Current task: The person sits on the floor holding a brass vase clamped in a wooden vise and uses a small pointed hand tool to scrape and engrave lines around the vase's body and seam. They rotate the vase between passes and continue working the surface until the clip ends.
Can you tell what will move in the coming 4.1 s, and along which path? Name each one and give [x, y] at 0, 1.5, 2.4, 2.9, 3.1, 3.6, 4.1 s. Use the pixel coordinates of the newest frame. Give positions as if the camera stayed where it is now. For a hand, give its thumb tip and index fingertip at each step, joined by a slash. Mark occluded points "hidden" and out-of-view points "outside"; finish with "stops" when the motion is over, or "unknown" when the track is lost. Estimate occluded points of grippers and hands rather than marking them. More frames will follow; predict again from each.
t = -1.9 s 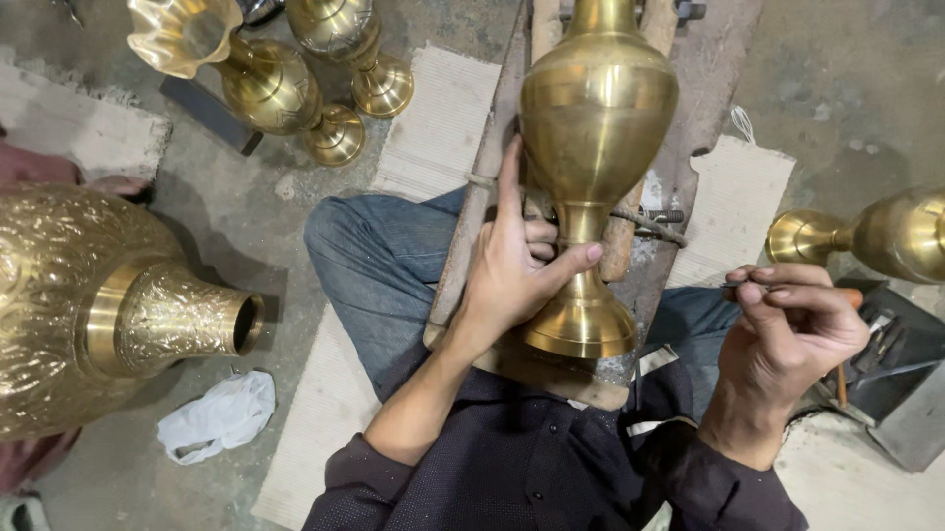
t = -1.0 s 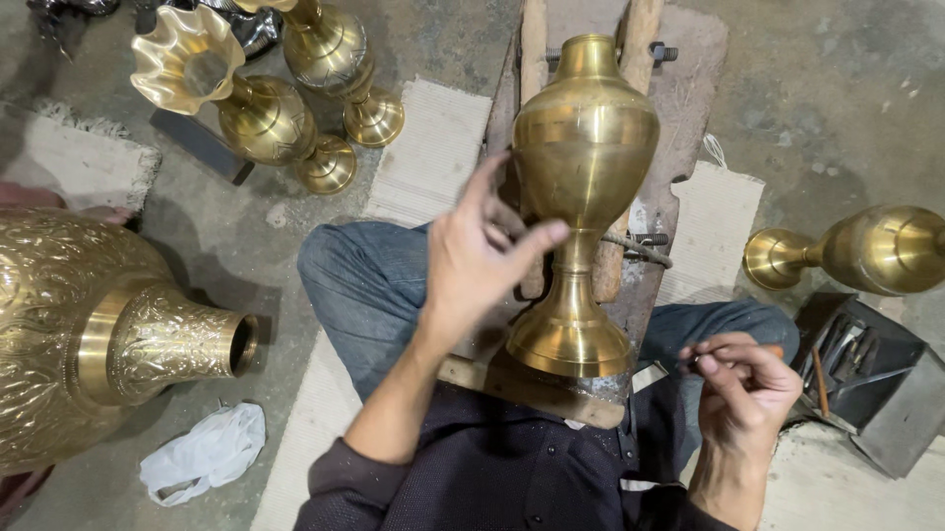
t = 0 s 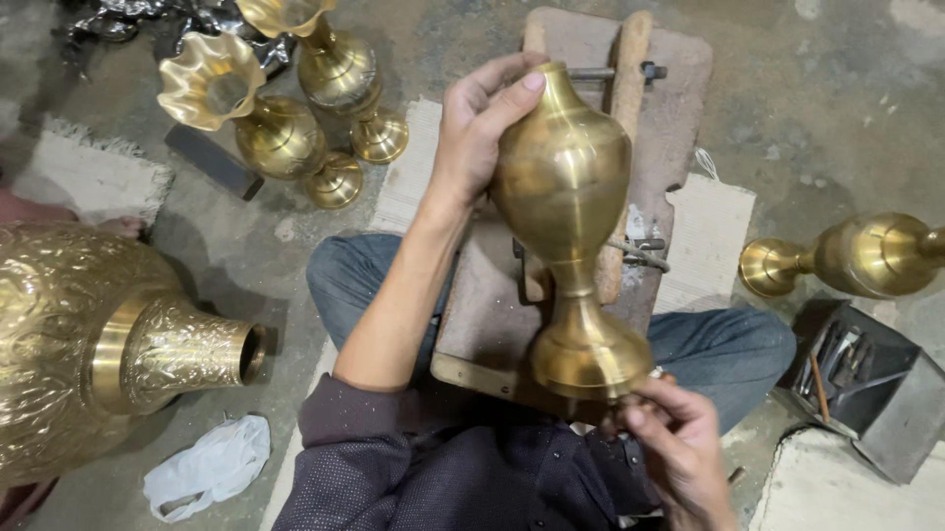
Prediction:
plain brass vase: [567, 221] [589, 246] [569, 235] [569, 226] stops
small tool with orange wooden handle: [638, 401] [731, 395] [571, 432] [700, 419] [730, 413] [725, 405] [781, 416]
left hand: [538, 79]/[550, 59] [483, 155]/[494, 136] [565, 250]/[485, 169] [572, 288]/[496, 184] [575, 293]/[494, 188] stops
right hand: [636, 415]/[626, 387] [730, 366]/[724, 350] [530, 478]/[523, 435] [652, 442]/[654, 407] [680, 421]/[684, 388] [680, 410]/[685, 378] [740, 403]/[747, 383]

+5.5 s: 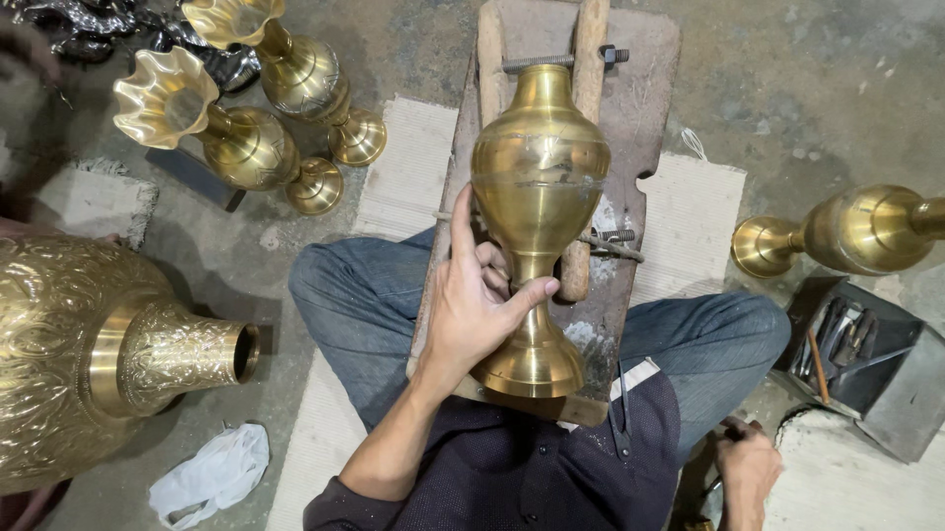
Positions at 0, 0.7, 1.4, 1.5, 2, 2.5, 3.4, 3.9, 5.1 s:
plain brass vase: [537, 221] [535, 214] [536, 214] [536, 215] [536, 216] [531, 220] [535, 213] [539, 218] [552, 209]
black metal divider compass: [620, 412] [620, 412] [620, 412] [620, 412] [620, 412] [620, 412] [625, 411] [716, 379] [637, 195]
left hand: [553, 284]/[461, 181] [547, 279]/[455, 190] [532, 274]/[472, 188] [532, 275]/[472, 188] [549, 268]/[460, 174] [570, 249]/[458, 136] [577, 244]/[471, 124] [579, 225]/[518, 111] [609, 216]/[539, 119]
right hand: [715, 416]/[722, 390] [714, 415]/[726, 387] [707, 402]/[723, 392] [716, 393]/[724, 397] [735, 379]/[729, 399] [745, 377]/[757, 373] [618, 394]/[627, 387] [714, 355]/[723, 343] [670, 259]/[682, 199]

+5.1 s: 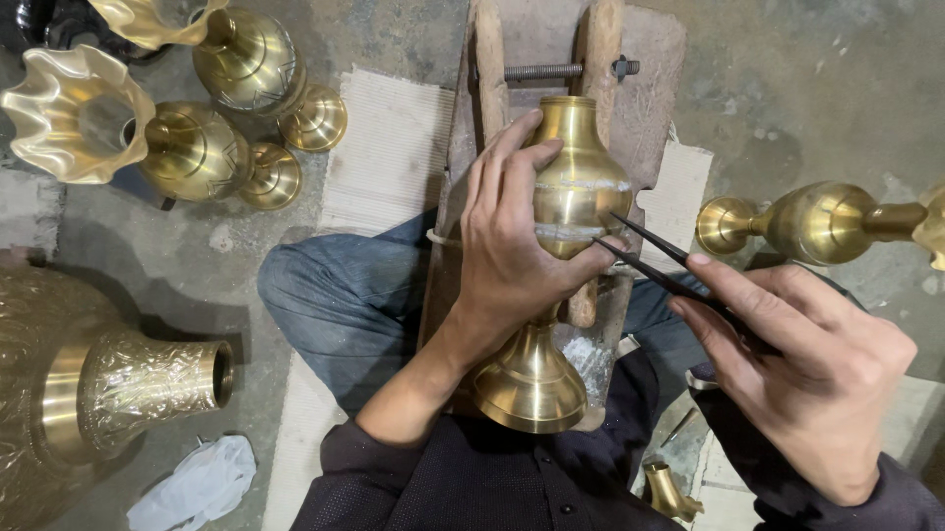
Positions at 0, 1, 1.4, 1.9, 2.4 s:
black metal divider compass: [691, 283] [685, 276] [678, 249] [631, 236] [639, 286]
left hand: [621, 247]/[552, 146] [604, 239]/[551, 144] [603, 238]/[553, 141] [618, 265]/[554, 132] [598, 268]/[561, 130]
right hand: [689, 304]/[707, 252] [689, 308]/[697, 257] [687, 291]/[680, 232] [677, 273]/[656, 224] [658, 312]/[625, 271]

